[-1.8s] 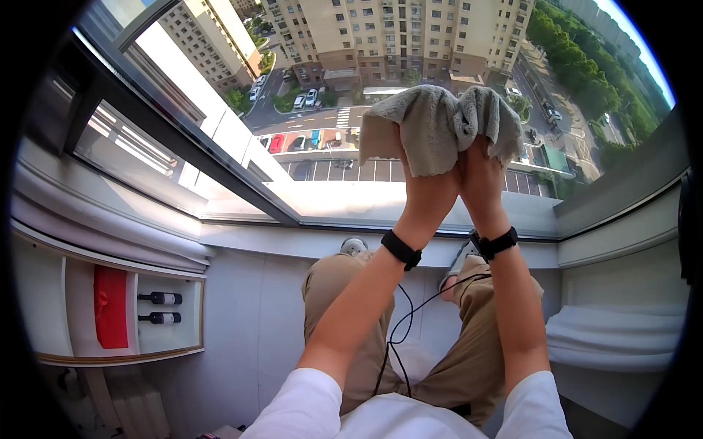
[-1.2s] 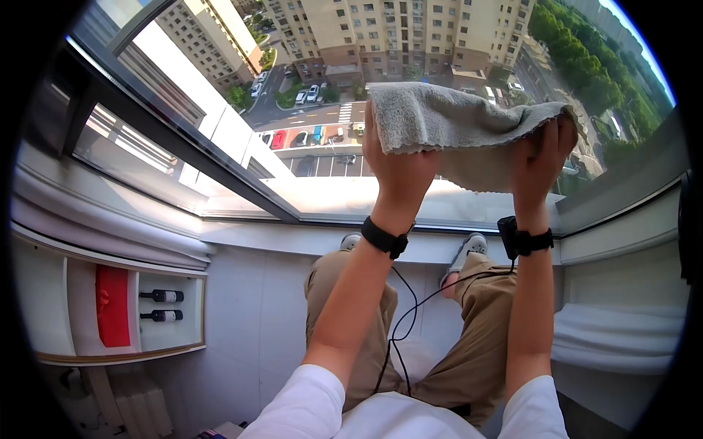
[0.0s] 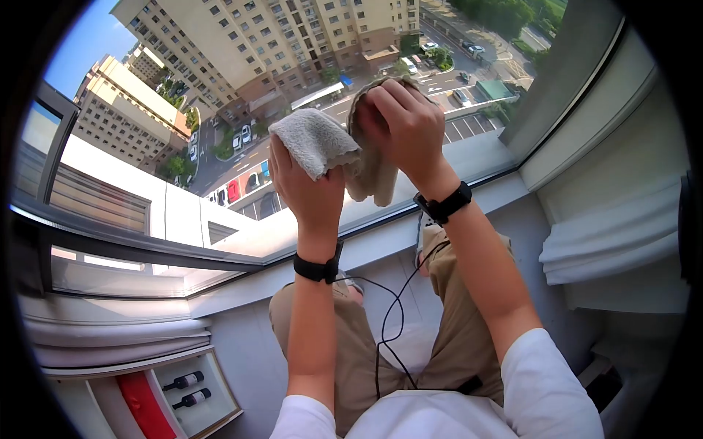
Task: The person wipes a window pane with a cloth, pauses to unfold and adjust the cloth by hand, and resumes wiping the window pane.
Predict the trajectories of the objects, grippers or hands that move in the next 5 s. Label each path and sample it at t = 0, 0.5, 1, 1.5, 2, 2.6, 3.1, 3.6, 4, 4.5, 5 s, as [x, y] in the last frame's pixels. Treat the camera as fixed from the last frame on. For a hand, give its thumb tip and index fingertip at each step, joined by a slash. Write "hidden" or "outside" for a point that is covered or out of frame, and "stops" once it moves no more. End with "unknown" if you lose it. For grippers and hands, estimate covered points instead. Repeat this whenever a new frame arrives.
gray cleaning cloth: [346, 143] [350, 112] [233, 163] [316, 123] [341, 125] [342, 137] [342, 139] [337, 148] [336, 147] [320, 154] [324, 153]
left hand: [333, 147]/[302, 122] [292, 136]/[238, 120] [245, 147]/[175, 162] [252, 152]/[192, 147] [263, 143]/[234, 135] [238, 155]/[237, 150] [256, 150]/[241, 145] [240, 155]/[228, 155] [238, 160]/[230, 149] [222, 156]/[205, 179] [229, 158]/[232, 176]
right hand: [366, 108]/[373, 99] [405, 79]/[424, 58] [277, 204]/[249, 180] [399, 90]/[404, 72] [424, 62]/[467, 35] [429, 58]/[442, 34] [440, 62]/[447, 43] [447, 70]/[447, 59] [444, 72]/[448, 61] [438, 71]/[441, 62] [434, 77]/[441, 70]

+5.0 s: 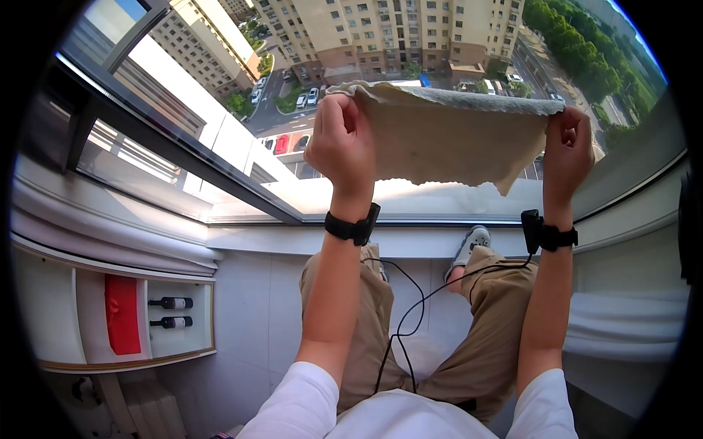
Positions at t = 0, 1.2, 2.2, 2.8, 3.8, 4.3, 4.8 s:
gray cleaning cloth: [448, 134] [455, 106] [456, 101] [458, 109] stops
left hand: [354, 96]/[351, 114] [403, 101]/[374, 58] [407, 108]/[413, 65] [401, 109]/[395, 78] [399, 111]/[404, 80] [399, 111]/[402, 82] [398, 111]/[405, 86]
right hand: [554, 113]/[562, 111] [514, 106]/[550, 68] [499, 85]/[551, 58] [519, 95]/[564, 80] [527, 104]/[539, 78] [528, 107]/[539, 83] [525, 112]/[534, 74]

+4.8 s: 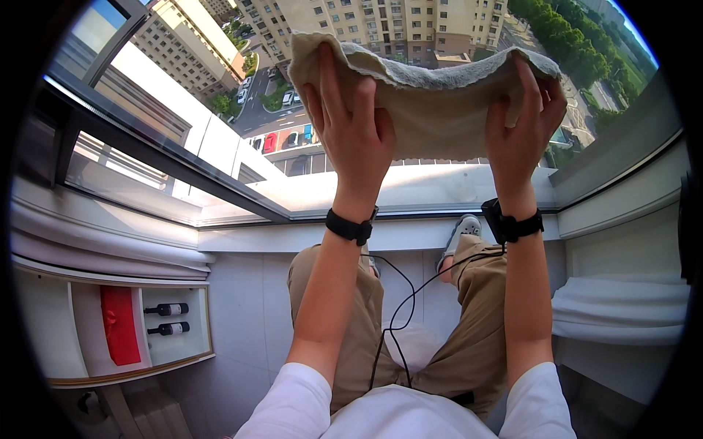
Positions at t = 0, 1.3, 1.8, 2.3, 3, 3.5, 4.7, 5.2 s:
gray cleaning cloth: [433, 101] [438, 88] [438, 93] [434, 92] [426, 88] stops
left hand: [371, 105]/[376, 80] [376, 104]/[381, 64] [374, 105]/[379, 67] [376, 105]/[379, 67] [369, 105]/[364, 57] [365, 105]/[352, 52] stops
right hand: [504, 99]/[510, 60] [530, 67]/[540, 35] [530, 65]/[546, 65] [500, 58]/[541, 42] [459, 57]/[541, 33] [459, 55]/[541, 31] [495, 73]/[539, 33] [486, 70]/[541, 32]

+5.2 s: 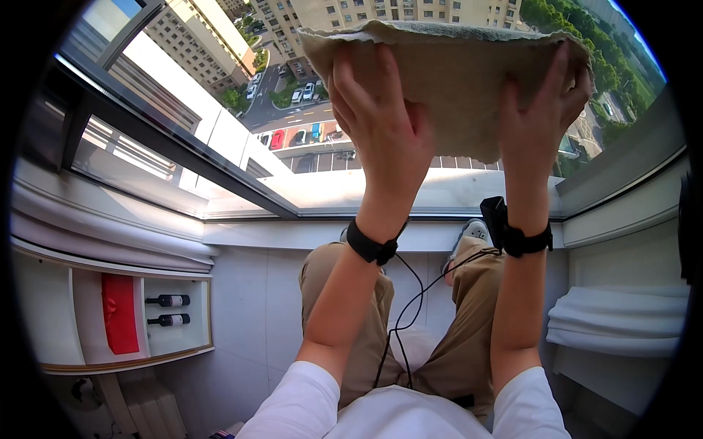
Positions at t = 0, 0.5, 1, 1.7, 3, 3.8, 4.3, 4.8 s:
gray cleaning cloth: [455, 88] [460, 97] [454, 96] [463, 96] [411, 176] [433, 201] [435, 196] [434, 195]
left hand: [402, 103]/[383, 46] [455, 118]/[462, 85] [420, 111]/[412, 65] [443, 125]/[432, 89] [393, 127]/[407, 118] [417, 145]/[435, 151] [448, 144]/[464, 151] [453, 145]/[468, 150]
right hand: [510, 75]/[564, 44] [450, 96]/[487, 58] [462, 98]/[499, 54] [444, 116]/[447, 75] [429, 117]/[411, 132] [441, 114]/[399, 142] [440, 111]/[418, 135] [438, 112]/[418, 133]

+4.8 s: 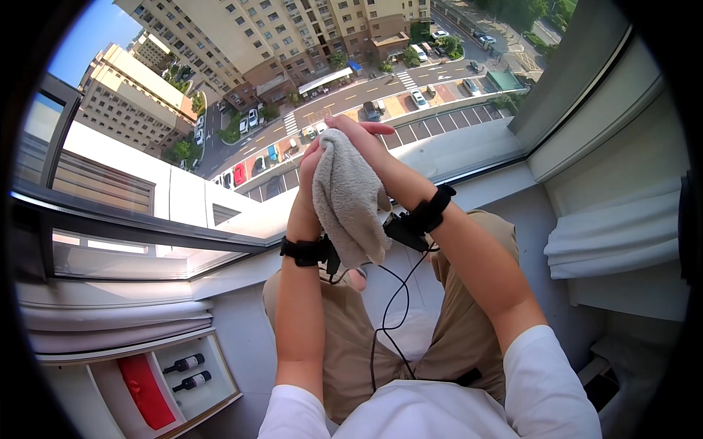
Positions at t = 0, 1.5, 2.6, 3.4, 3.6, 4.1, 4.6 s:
gray cleaning cloth: [349, 198] [348, 197] [348, 196] [348, 196] [346, 196] [337, 205] [335, 200]
left hand: [347, 142]/[368, 139] [338, 150]/[349, 143] [336, 152]/[343, 146] [338, 155]/[343, 146] [331, 157]/[342, 149] [305, 176]/[311, 159] [305, 172]/[309, 152]
right hand: [327, 114]/[316, 142] [330, 114]/[314, 142] [331, 113]/[316, 141] [330, 117]/[318, 141] [326, 123]/[318, 146] [333, 124]/[326, 146] [349, 126]/[329, 140]

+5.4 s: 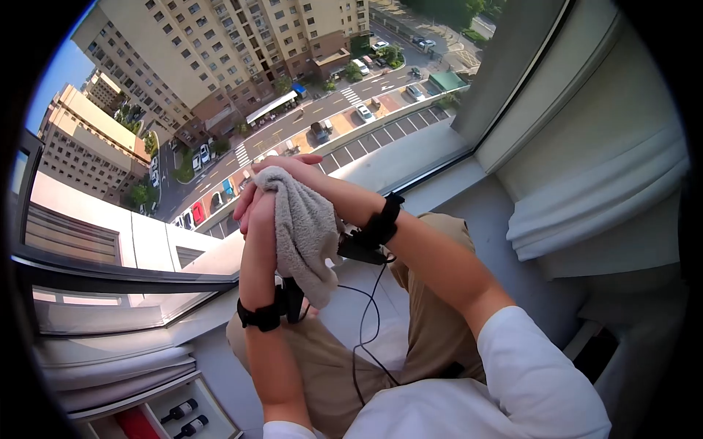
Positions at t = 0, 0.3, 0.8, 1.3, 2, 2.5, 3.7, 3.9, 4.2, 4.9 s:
gray cleaning cloth: [301, 230] [312, 233] [310, 237] [315, 242] [294, 231] [286, 206] [241, 163] [125, 54] hidden hidden
left hand: [278, 190]/[301, 175] [296, 187]/[312, 173] [299, 214]/[314, 199] [302, 222]/[319, 208] [252, 209]/[262, 198] [249, 208]/[253, 196] [168, 171]/[158, 160] unknown
right hand: [259, 174]/[249, 203] [262, 173]/[250, 222] [261, 185]/[259, 230] [268, 192]/[264, 234] [293, 199]/[289, 207] [299, 179]/[299, 174] [307, 93]/[302, 57] unknown

